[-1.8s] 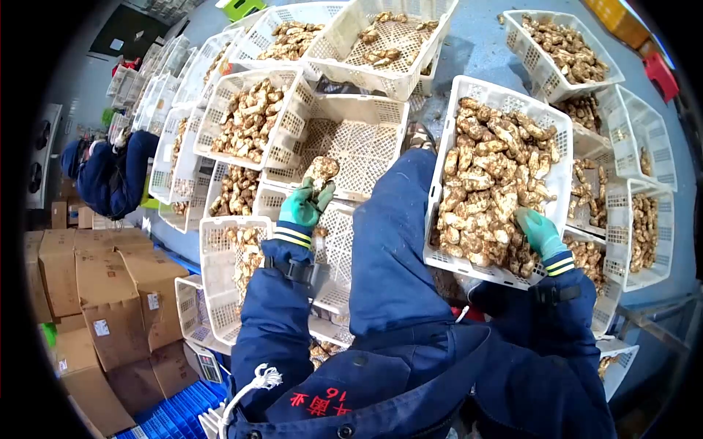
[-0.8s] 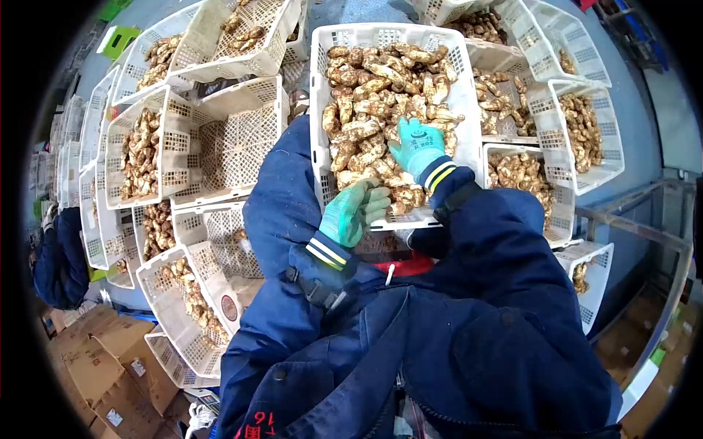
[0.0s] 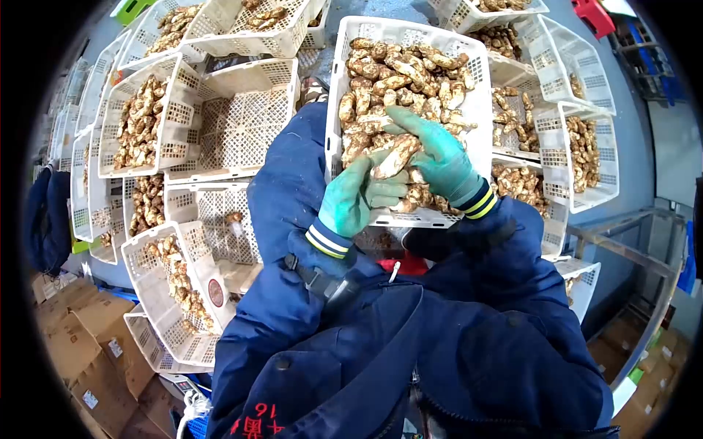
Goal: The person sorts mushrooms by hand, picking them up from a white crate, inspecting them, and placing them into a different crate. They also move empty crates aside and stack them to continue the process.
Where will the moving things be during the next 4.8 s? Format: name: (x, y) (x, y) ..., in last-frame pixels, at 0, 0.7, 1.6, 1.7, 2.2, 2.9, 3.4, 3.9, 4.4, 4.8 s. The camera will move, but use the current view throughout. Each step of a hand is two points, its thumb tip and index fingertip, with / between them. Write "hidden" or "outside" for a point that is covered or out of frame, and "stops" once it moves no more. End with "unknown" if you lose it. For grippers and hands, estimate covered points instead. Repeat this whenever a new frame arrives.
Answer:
long pale mushroom: (397, 157) (378, 173) (364, 162) (363, 160) (188, 185) hidden hidden hidden hidden hidden
slender brown-capped mushroom: hidden hidden hidden hidden (419, 128) (384, 187) hidden hidden hidden hidden
long mottled mushroom: hidden hidden hidden hidden hidden hidden hidden (376, 151) (355, 153) (355, 167)
left hand: (355, 159)/(387, 156) (385, 185)/(388, 172) (362, 166)/(368, 142) (362, 165)/(366, 142) (185, 199)/(184, 173) (361, 192)/(373, 199) (331, 141)/(359, 145) (360, 163)/(372, 130) (346, 167)/(346, 136) (336, 152)/(346, 137)
right hand: (416, 156)/(395, 111) (411, 125)/(400, 106) (402, 105)/(401, 78) (400, 108)/(396, 82) (423, 131)/(405, 117) (409, 168)/(398, 126) (449, 106)/(447, 98) (413, 156)/(388, 155) (397, 158)/(384, 155) (449, 142)/(436, 137)

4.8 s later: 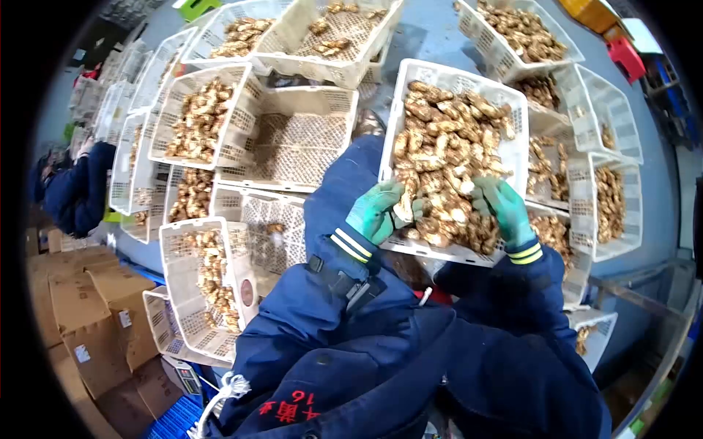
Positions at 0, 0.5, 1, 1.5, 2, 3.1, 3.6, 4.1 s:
short brown mushroom: hidden hidden hidden hidden (429, 190) (411, 221) (390, 217) (398, 221)
plump cream mushroom: hidden hidden hidden hidden hidden (450, 204) (401, 199) (409, 205)
left hand: (391, 183)/(400, 171) (368, 156)/(386, 143) (419, 203)/(430, 204) (417, 200)/(427, 201) (411, 185)/(422, 180) (399, 180)/(442, 182) (379, 176)/(415, 181) (385, 177)/(423, 184)
right hand: (488, 185)/(477, 180) (493, 182)/(484, 176) (449, 138)/(445, 115) (422, 171)/(417, 152) (436, 194)/(428, 173) (465, 204)/(449, 188) (454, 217)/(460, 198) (455, 205)/(458, 200)

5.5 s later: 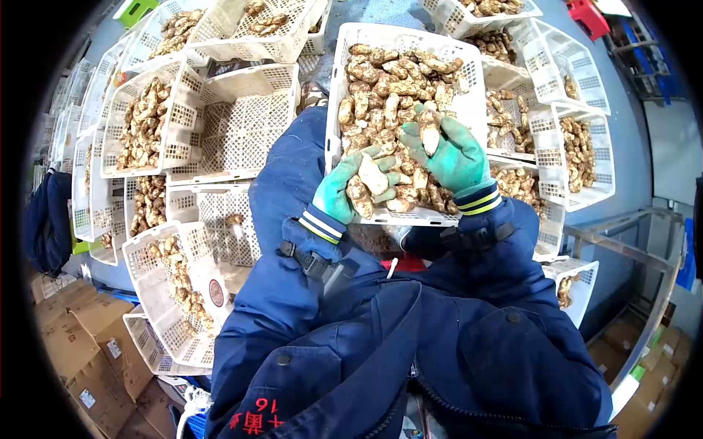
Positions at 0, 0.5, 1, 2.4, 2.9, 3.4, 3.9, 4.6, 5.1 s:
short brown mushroom: (359, 196) (181, 225) (182, 260) hidden hidden hidden hidden hidden hidden
plump cream mushroom: (372, 175) (181, 209) hidden hidden hidden hidden hidden hidden hidden
tapered brown-capped mushroom: (429, 132) (423, 148) (410, 154) (418, 156) (360, 172) (369, 163) (183, 174) hidden hidden
small white-stemmed mushroom: hidden hidden hidden hidden hidden hidden hidden (422, 149) (388, 172)
left hand: (352, 154)/(380, 147) (165, 206)/(171, 183) (160, 237)/(170, 224) (356, 159)/(370, 152) (345, 151)/(379, 148) (368, 172)/(372, 147) (181, 180)/(178, 166) (367, 162)/(380, 148) (384, 176)/(397, 158)
right hand: (447, 121)/(418, 111) (435, 133)/(402, 129) (417, 146)/(390, 133) (435, 147)/(408, 135) (430, 144)/(422, 128) (450, 131)/(454, 120) (451, 131)/(452, 110) (436, 155)/(420, 146) (409, 188)/(394, 188)

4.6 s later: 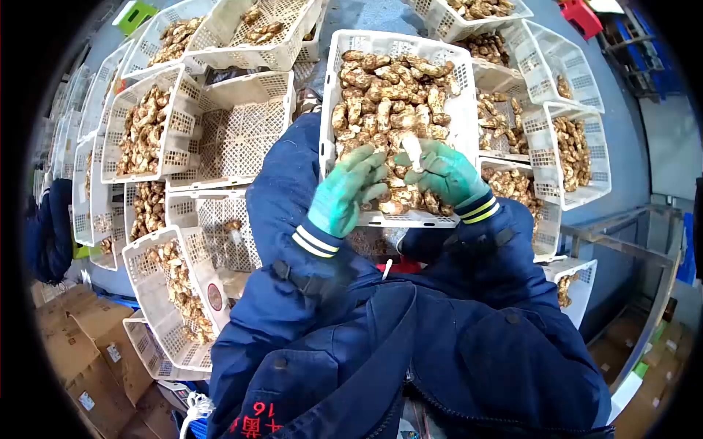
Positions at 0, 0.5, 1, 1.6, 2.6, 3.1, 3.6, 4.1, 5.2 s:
small white-stemmed mushroom: (412, 150) (379, 173) (372, 166) (366, 168) (366, 166) hidden hidden hidden hidden
large mottled mushroom: hidden hidden hidden hidden hidden (432, 119) (366, 169) (359, 155) (357, 166)
left hand: (357, 165)/(371, 151) (374, 178)/(387, 160) (380, 186)/(360, 154) (375, 177)/(372, 156) (374, 174)/(380, 156) (225, 129)/(240, 108) (342, 163)/(348, 134) (352, 167)/(356, 162) (354, 177)/(359, 165)
right hand: (425, 156)/(410, 148) (399, 189)/(385, 189) (378, 174)/(388, 175) (407, 201)/(421, 203) (422, 106)/(435, 101) (433, 122)/(426, 115) (403, 182)/(383, 145) (381, 183)/(380, 161) (381, 192)/(376, 182)

